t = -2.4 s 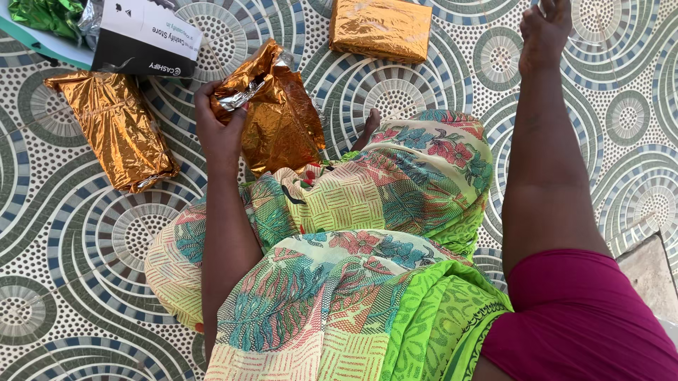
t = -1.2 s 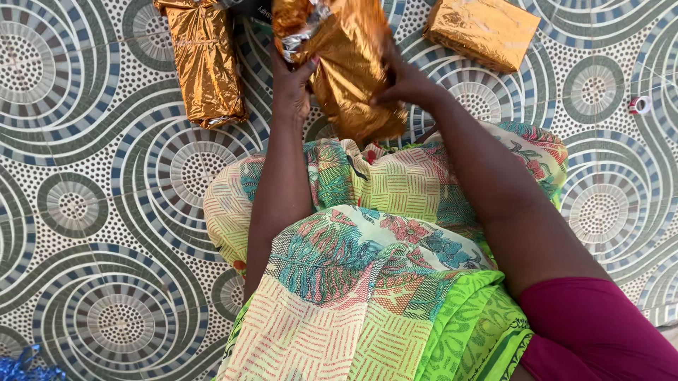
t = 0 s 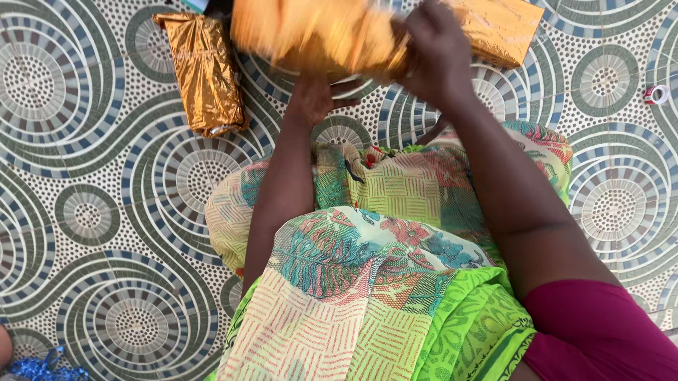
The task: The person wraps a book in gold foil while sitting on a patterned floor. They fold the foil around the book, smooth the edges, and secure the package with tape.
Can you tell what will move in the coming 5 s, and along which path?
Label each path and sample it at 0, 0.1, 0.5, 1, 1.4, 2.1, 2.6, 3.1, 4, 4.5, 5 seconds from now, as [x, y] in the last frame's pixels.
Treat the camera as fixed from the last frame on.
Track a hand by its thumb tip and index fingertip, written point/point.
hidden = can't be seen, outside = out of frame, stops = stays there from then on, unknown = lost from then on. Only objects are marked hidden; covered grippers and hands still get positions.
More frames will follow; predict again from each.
gold foil sheet: [318, 34] [306, 61] [336, 56] [341, 63] [335, 56] [324, 66] [325, 67] [317, 62] [318, 53] [315, 46] [312, 41]
black "Be the Change" book-like box: hidden hidden hidden [352, 79] [352, 79] [343, 93] [341, 101] [329, 99] [323, 100] [331, 102] [328, 103]
Cashify paper bag with green foil inside: [210, 5] [210, 5] outside outside outside stops
left hand: [301, 47]/[345, 59] [278, 47]/[321, 47] [219, 37]/[241, 29] [272, 36]/[263, 21] [326, 104]/[323, 79] [370, 98]/[362, 69] [373, 81]/[398, 57] [371, 82]/[379, 80] [340, 118]/[326, 118] [299, 102]/[300, 103] [295, 102]/[285, 91]
right hand: [389, 71]/[406, 29] [381, 95]/[366, 83] [384, 116]/[369, 104] [363, 134]/[346, 113] [430, 64]/[424, 53] [414, 83]/[417, 75] [403, 84]/[403, 74] [420, 61]/[421, 52] unknown

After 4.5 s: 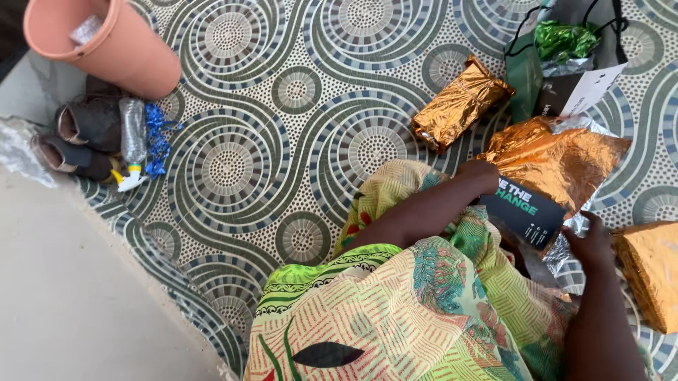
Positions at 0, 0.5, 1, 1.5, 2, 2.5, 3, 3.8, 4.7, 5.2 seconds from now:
gold foil sheet: [551, 169] [558, 166] [556, 166] [570, 171] [582, 166] [568, 175] [534, 203] stops
black "Be the Change" book-like box: [519, 208] [521, 207] [521, 202] [530, 204] [537, 197] [535, 197] [566, 207] [589, 220] [619, 215] [619, 215]
left hand: [488, 183]/[485, 183] [494, 181]/[493, 168] [488, 170]/[483, 149] [508, 169]/[503, 140] [502, 167]/[520, 140] [486, 175]/[506, 147] [473, 146]/[479, 137] [466, 164]/[496, 157] [470, 164]/[502, 158] [477, 179]/[504, 161]
right hand: [557, 222]/[584, 202] [568, 217]/[583, 201] [559, 225]/[575, 199] [574, 228]/[590, 207] [590, 218]/[623, 205] [525, 236]/[543, 195] [525, 244]/[545, 198] [540, 238]/[573, 210] [582, 254]/[587, 254] [596, 256]/[599, 253]

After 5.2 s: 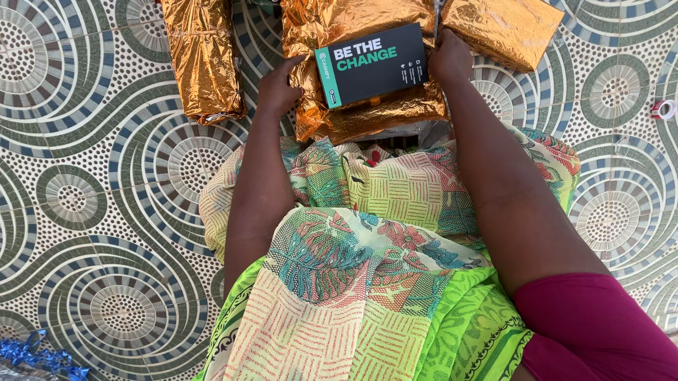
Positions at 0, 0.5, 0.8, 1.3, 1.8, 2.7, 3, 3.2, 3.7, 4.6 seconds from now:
gold foil sheet: [363, 61] [359, 64] [361, 66] [361, 69] [358, 69] [363, 65] [360, 55] [355, 55] [358, 53] [359, 43]
left hand: [300, 93]/[300, 56] [301, 74]/[290, 46] [297, 90]/[291, 49] [288, 78]/[282, 46] [299, 99]/[277, 47] [321, 102]/[323, 85] [297, 88]/[301, 84] [280, 87]/[284, 75] [285, 89]/[286, 74] [271, 87]/[280, 77]
right hand: [439, 52]/[439, 47] [417, 56]/[435, 41] [423, 60]/[435, 40] [430, 61]/[432, 38] [425, 68]/[434, 43] [410, 145]/[407, 100] [397, 132]/[400, 86] [403, 121]/[406, 78] [438, 61]/[434, 54] [442, 80]/[440, 66]

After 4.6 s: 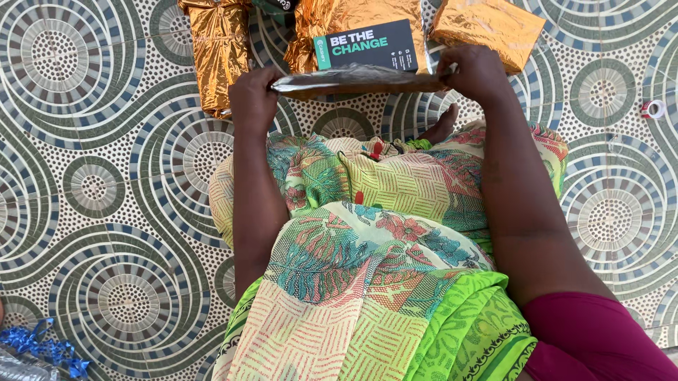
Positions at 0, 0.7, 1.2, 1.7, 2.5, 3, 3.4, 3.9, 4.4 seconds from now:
gold foil sheet: [360, 48] [365, 59] [359, 48] [360, 53] [360, 54] [360, 55] [363, 66] [361, 67] [358, 49]
black "Be the Change" book-like box: [366, 52] [366, 52] [360, 58] [349, 69] [357, 74] [357, 75] [359, 80] [366, 69] [366, 69]
left hand: [273, 92]/[281, 82] [282, 100]/[289, 90] [294, 68]/[296, 31] [284, 65]/[286, 27] [282, 74]/[284, 29] [280, 76]/[284, 31] [286, 93]/[291, 71] [330, 128]/[344, 103] [307, 95]/[305, 80]
right hand: [444, 84]/[442, 70] [427, 74]/[427, 33] [383, 101]/[349, 35] [372, 107]/[342, 43] [371, 113]/[343, 45] [376, 112]/[346, 46] [390, 116]/[376, 73] [415, 121]/[411, 107] [409, 90]/[413, 56]

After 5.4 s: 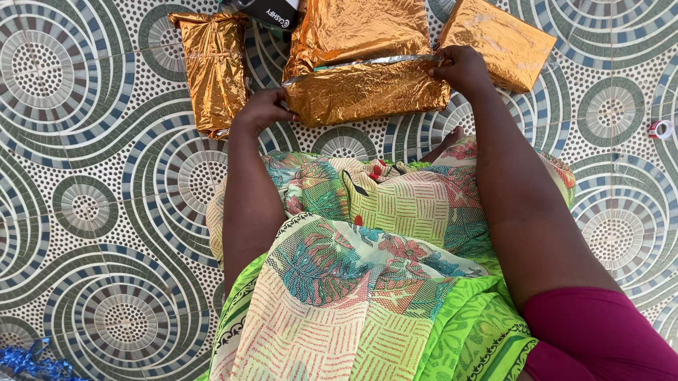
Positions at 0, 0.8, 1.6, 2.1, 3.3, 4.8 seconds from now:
gold foil sheet: [363, 64] [363, 64] [358, 58] [358, 55] [360, 64] [358, 82]
left hand: [296, 118]/[293, 104] [293, 115]/[285, 116] [287, 112]/[284, 110] [326, 108]/[336, 80] [332, 130]/[342, 87] [337, 141]/[337, 102]
right hand: [431, 72]/[436, 63] [428, 68]/[439, 64] [367, 108]/[357, 74] [374, 115]/[355, 73] [384, 132]/[356, 92] [400, 134]/[386, 118]

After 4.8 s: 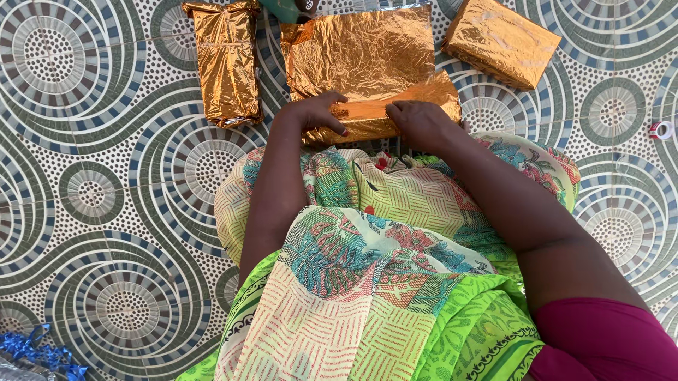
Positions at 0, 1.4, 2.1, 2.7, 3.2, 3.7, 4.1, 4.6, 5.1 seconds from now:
left hand: [344, 135]/[344, 96] [335, 136]/[334, 107] [335, 132]/[332, 100] [332, 115]/[324, 83] [330, 86]/[322, 65] [328, 81]/[321, 58] [296, 51]/[288, 41] [283, 69]/[272, 72] [283, 68]/[273, 78]
right hand: [406, 130]/[393, 113] [429, 120]/[414, 93] [415, 126]/[404, 85] [416, 108]/[410, 77] [414, 84]/[411, 53] [416, 78]/[407, 32] [392, 93]/[372, 72] stops

